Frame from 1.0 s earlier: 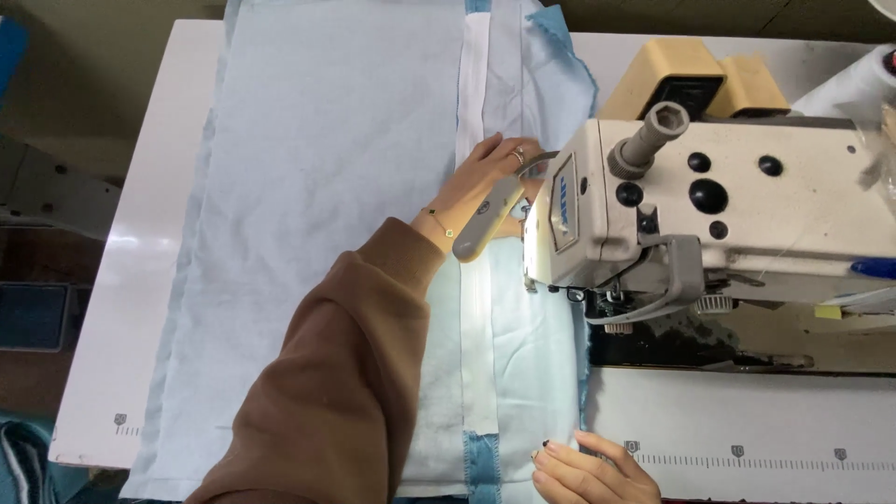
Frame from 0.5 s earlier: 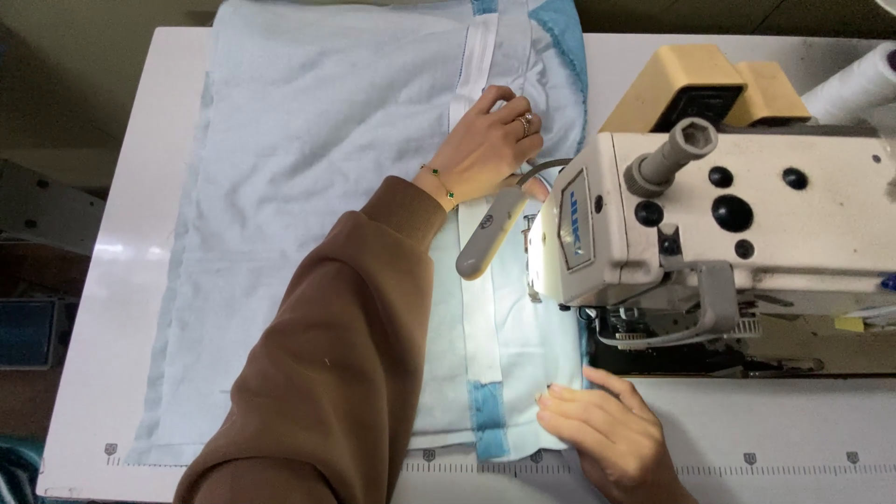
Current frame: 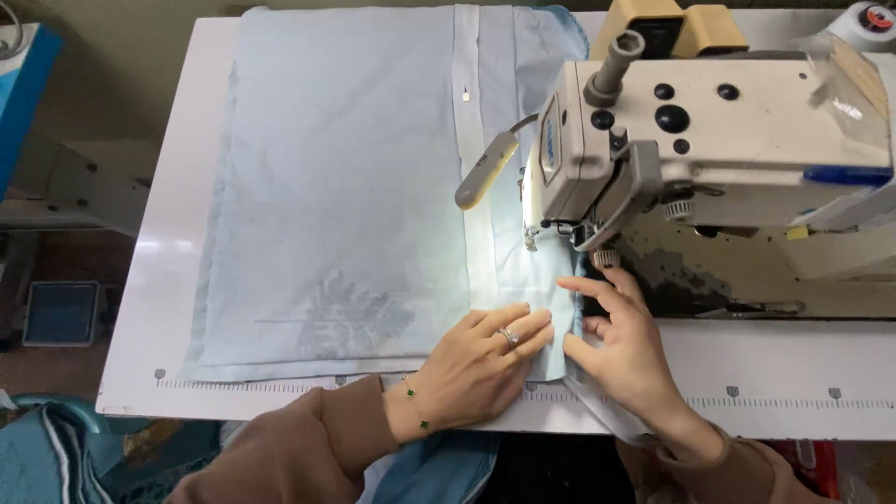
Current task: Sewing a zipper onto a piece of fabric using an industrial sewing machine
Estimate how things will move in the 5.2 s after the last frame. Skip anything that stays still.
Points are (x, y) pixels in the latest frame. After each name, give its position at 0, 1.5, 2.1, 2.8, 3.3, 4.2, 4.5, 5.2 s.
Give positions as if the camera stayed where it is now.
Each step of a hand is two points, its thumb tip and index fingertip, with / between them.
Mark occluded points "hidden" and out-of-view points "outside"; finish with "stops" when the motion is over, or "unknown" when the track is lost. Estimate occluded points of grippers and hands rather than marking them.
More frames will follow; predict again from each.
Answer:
light blue fabric cover with zipper: (385, 196) (418, 203) (404, 197) (388, 182) (373, 125) (366, 122) (375, 122) (279, 262)
long white fabric strip: (602, 409) (563, 455) (585, 432) (548, 381) (574, 312) (597, 337) (612, 355) (628, 384)
left hand: (526, 351)/(553, 328) (541, 365)/(551, 365) (549, 417)/(529, 411) (526, 212)/(509, 173) (523, 139)/(492, 105) (517, 123)/(487, 93) (484, 70)/(462, 28) (356, 268)/(319, 264)
right hand: (570, 334)/(558, 287) (555, 461)/(557, 474) (557, 375)/(547, 354) (547, 355)/(532, 342) (537, 259)/(520, 243) (546, 266)/(523, 242) (551, 273)/(529, 254) (526, 294)/(518, 261)

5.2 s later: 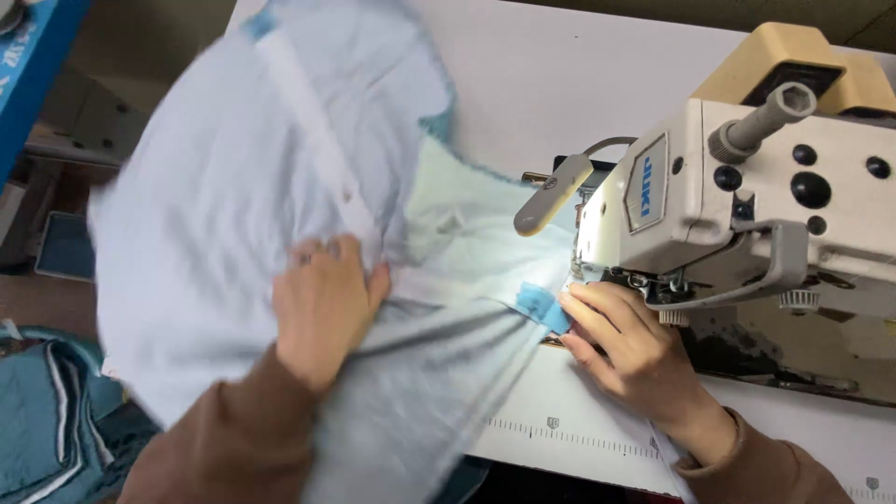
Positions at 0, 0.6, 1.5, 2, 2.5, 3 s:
light blue fabric cover with zipper: (308, 252) (370, 331) (371, 293) (427, 421) (402, 470) outside
long white fabric strip: (669, 455) (671, 439) (661, 389) outside outside outside
left hand: (386, 268)/(347, 257) (552, 298)/(561, 286) (547, 280)/(575, 268) (569, 400)/(549, 394) (604, 407)/(574, 392) outside
right hand: (568, 333)/(565, 296) (579, 337)/(578, 302) (628, 376)/(620, 332) outside outside outside

